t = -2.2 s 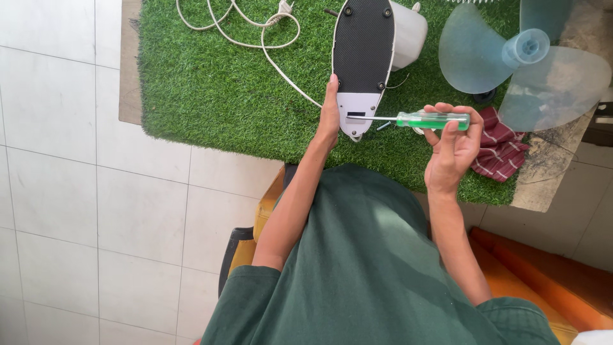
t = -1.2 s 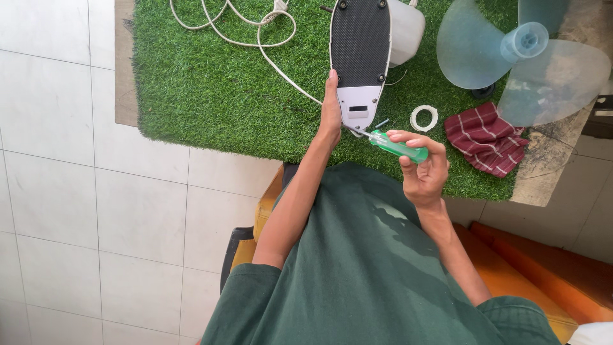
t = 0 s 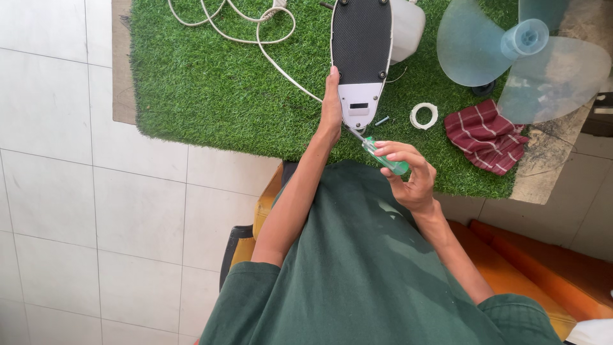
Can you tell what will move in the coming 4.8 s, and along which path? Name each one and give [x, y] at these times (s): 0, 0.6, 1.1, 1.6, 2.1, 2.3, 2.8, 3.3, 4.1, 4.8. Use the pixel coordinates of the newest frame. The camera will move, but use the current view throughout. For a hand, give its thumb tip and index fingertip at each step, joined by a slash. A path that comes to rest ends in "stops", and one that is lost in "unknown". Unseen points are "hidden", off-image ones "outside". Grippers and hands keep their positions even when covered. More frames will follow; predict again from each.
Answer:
green-handled screwdriver: [380, 153] [363, 147] [350, 145] [358, 142] [364, 139] [366, 138] [368, 138] [372, 142] [408, 135] [402, 110]
right hand: [379, 170]/[392, 155] [360, 154]/[364, 142] [343, 153]/[345, 141] [355, 149]/[358, 137] [365, 145]/[368, 133] [367, 145]/[370, 132] [371, 143]/[376, 132] [376, 149]/[381, 138] [434, 152]/[447, 132] [430, 127]/[445, 108]

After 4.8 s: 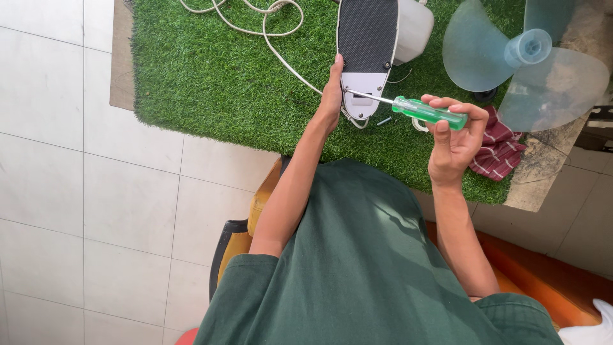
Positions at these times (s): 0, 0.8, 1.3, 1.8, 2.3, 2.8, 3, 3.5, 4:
left hand: [339, 60]/[350, 61] [338, 59]/[354, 62] [339, 62]/[358, 67] [349, 83]/[347, 62] stops
right hand: [440, 125]/[455, 107] [438, 118]/[451, 103] [438, 119]/[453, 104] [439, 118]/[453, 104] [444, 117]/[459, 103] [455, 119]/[469, 106] [450, 123]/[463, 111] [449, 122]/[462, 109] [442, 131]/[454, 118]

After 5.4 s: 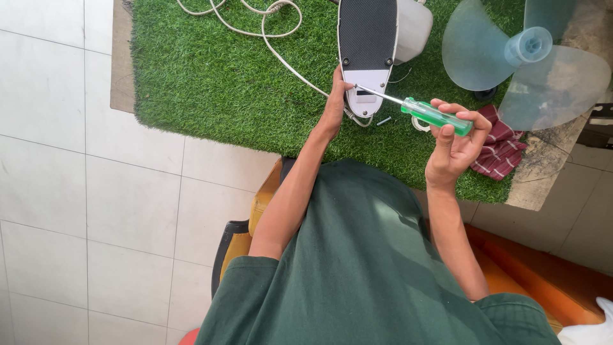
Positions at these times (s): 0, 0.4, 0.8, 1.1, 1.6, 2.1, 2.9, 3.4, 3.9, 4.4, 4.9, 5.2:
green-handled screwdriver: [418, 108] [416, 107] [409, 102] [405, 99] [382, 90] [379, 82] [378, 90] [387, 92] [372, 104] [372, 104] [373, 115] [379, 110]
left hand: [349, 81]/[345, 60] [348, 82]/[346, 60] [346, 80]/[343, 60] [345, 77]/[344, 59] [342, 74]/[347, 58] [343, 78]/[347, 60] [345, 82]/[344, 63] [344, 83]/[345, 64] [342, 76]/[347, 63] [341, 76]/[352, 69] stops
right hand: [445, 127]/[460, 114] [443, 124]/[458, 111] [432, 115]/[449, 100] [422, 109]/[443, 92] [369, 98]/[385, 76] [409, 85]/[385, 68] [396, 103]/[386, 77] [427, 107]/[393, 72] [374, 124]/[387, 95] [387, 122]/[373, 96] [359, 131]/[370, 102] [397, 124]/[382, 99]

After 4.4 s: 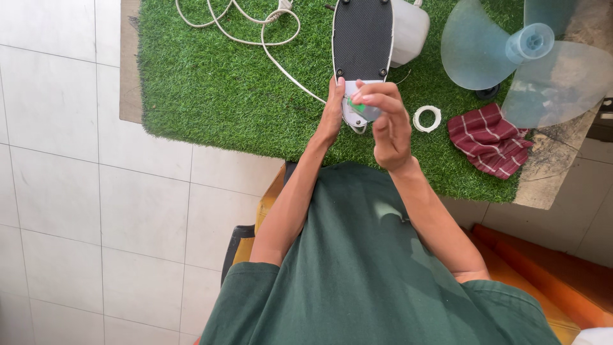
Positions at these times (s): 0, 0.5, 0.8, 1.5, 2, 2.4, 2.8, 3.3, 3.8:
green-handled screwdriver: [362, 106] [364, 117] [369, 112] [367, 124] [360, 121] [375, 124] [363, 129] [365, 139] [364, 125]
right hand: [377, 124]/[363, 98] [351, 134]/[361, 105] [388, 125]/[372, 101] [352, 137]/[359, 115] [357, 141]/[361, 119] [371, 143]/[376, 115] [366, 147]/[355, 124] [346, 156]/[368, 128] [366, 153]/[364, 125]

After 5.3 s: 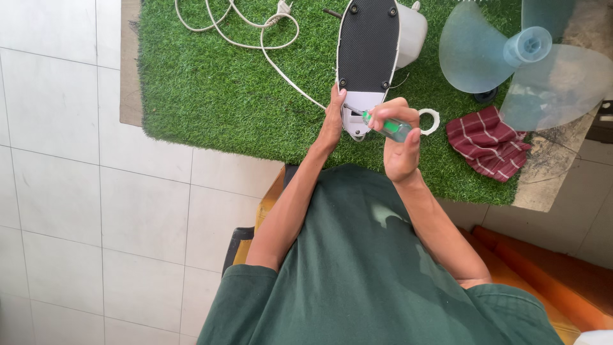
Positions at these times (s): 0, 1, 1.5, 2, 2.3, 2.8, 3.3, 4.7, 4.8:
green-handled screwdriver: [379, 123] [371, 124] [369, 133] [366, 132] [363, 130] [359, 126] [368, 128] stops
right hand: [418, 131]/[386, 116] [389, 143]/[372, 118] [366, 154]/[375, 124] [384, 144]/[360, 128] [371, 151]/[361, 129] [355, 153]/[361, 126] [366, 149]/[375, 123] [395, 133]/[357, 122] [389, 137]/[355, 127]

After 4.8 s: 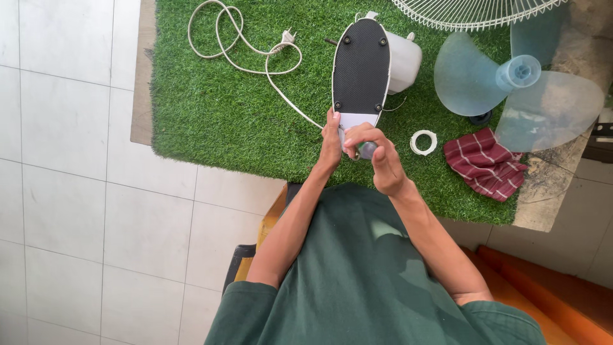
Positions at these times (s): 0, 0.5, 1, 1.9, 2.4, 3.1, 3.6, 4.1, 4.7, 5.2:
green-handled screwdriver: [364, 148] [349, 149] [357, 151] [450, 142] [438, 168] [419, 169] [414, 171] [414, 160] stops
white fan base with black underside: [360, 88] [363, 89] [363, 90] [358, 90] [347, 90] [288, 105] [281, 108] [281, 106] [275, 120] [282, 124]
white fan motor housing: [401, 62] [401, 62] [401, 62] [401, 62] [401, 62] [401, 62] [401, 62] [401, 62] [401, 62] [386, 29]
left hand: [335, 113]/[346, 105] [334, 115]/[347, 105] [335, 113]/[345, 105] [339, 113]/[343, 108] [324, 113]/[336, 114] [270, 119]/[290, 102] [265, 121]/[280, 102] [262, 122]/[281, 104] [259, 134]/[282, 123] [264, 136]/[280, 129]
right hand: [382, 152]/[350, 143] [350, 171]/[344, 145] [350, 175]/[355, 147] [494, 150]/[504, 138] [469, 183]/[468, 178] [439, 178]/[448, 176] [416, 186]/[427, 175] [393, 143]/[391, 135] [371, 103]/[378, 99] [395, 83]/[419, 84]

